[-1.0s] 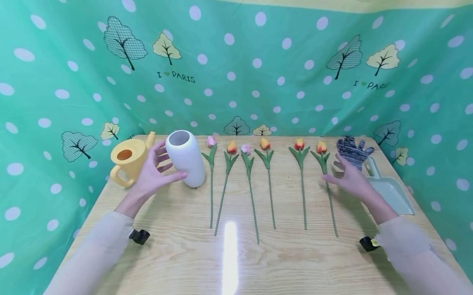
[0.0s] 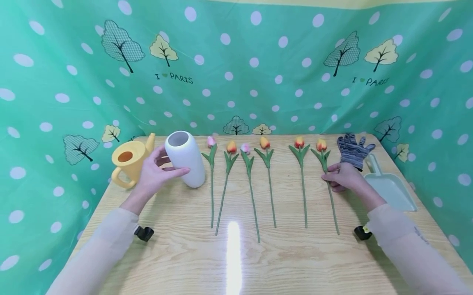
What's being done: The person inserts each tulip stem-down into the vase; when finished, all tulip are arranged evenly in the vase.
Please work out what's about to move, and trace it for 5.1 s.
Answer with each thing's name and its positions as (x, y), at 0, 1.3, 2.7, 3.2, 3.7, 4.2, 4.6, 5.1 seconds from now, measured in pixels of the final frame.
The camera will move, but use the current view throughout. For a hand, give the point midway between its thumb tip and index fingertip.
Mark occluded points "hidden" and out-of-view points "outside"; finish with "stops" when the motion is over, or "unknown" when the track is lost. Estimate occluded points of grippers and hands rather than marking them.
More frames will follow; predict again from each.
yellow-orange tulip: (326, 173) (328, 173) (328, 163) (324, 159) (321, 155) (306, 146) (295, 137) (290, 125)
right hand: (324, 173) (327, 174) (329, 160) (326, 157) (323, 153) (306, 147) (293, 138) (286, 126)

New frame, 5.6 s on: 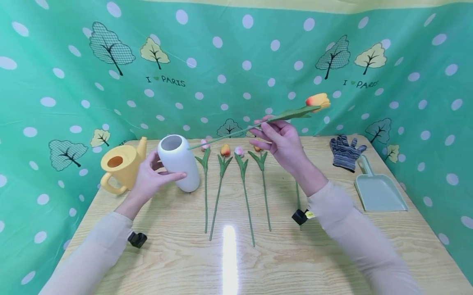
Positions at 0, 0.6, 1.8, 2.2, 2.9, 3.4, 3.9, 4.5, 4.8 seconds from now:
yellow-orange tulip: (262, 123) (248, 115) (218, 109) (205, 112) (185, 117) (171, 121) (168, 124) (167, 128) (166, 129)
right hand: (260, 123) (246, 113) (212, 106) (198, 111) (177, 117) (165, 123) (163, 123) (163, 126) (163, 127)

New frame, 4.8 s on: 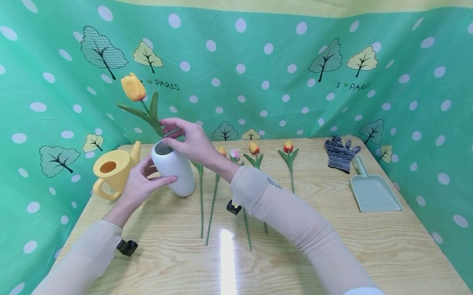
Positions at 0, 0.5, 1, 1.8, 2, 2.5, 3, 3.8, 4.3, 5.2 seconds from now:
yellow-orange tulip: (160, 134) (161, 134) (159, 137) (157, 144) stops
right hand: (156, 131) (156, 131) (152, 134) (154, 131) (164, 128) (227, 126) (288, 148) (297, 172) (294, 175) (292, 178)

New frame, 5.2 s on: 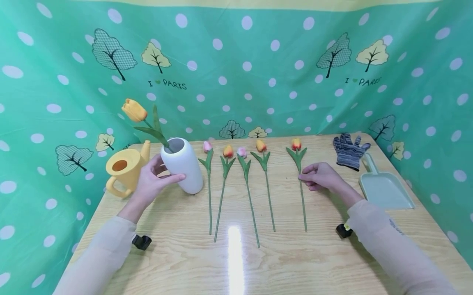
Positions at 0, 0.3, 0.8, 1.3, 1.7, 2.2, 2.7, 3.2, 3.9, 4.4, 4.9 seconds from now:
orange-red tulip: (300, 173) (301, 172) (298, 171) (299, 172) (298, 172) (299, 173) (300, 176) (298, 178) (300, 169) (292, 165) hidden
right hand: (299, 175) (301, 175) (302, 175) (304, 175) (303, 176) (304, 175) (304, 177) (301, 182) (302, 171) (298, 168) (291, 167)

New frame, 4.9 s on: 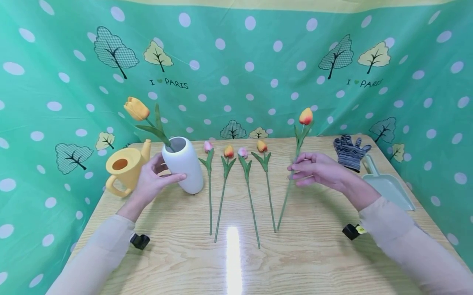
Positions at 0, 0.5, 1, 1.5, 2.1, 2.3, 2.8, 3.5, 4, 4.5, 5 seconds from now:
orange-red tulip: (296, 158) (285, 153) (279, 147) (272, 138) (267, 119) (265, 113) (253, 105) (238, 106) (226, 107) (210, 108) (198, 113)
right hand: (292, 168) (281, 160) (271, 154) (261, 143) (254, 126) (252, 120) (237, 112) (225, 112) (214, 112) (199, 114) (189, 118)

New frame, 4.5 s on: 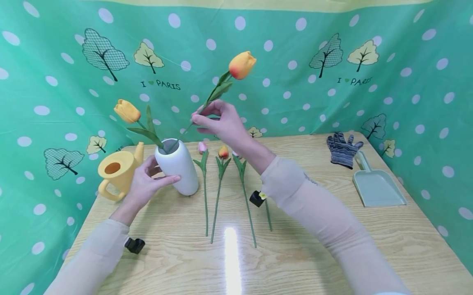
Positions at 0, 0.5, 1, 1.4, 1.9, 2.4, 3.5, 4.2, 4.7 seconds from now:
orange-red tulip: (202, 109) (190, 114) (180, 115) (173, 117) (169, 120) (169, 124) (167, 128) (169, 139) (169, 139)
right hand: (192, 115) (181, 119) (171, 124) (166, 124) (164, 124) (164, 126) (162, 129) (168, 121) (203, 116)

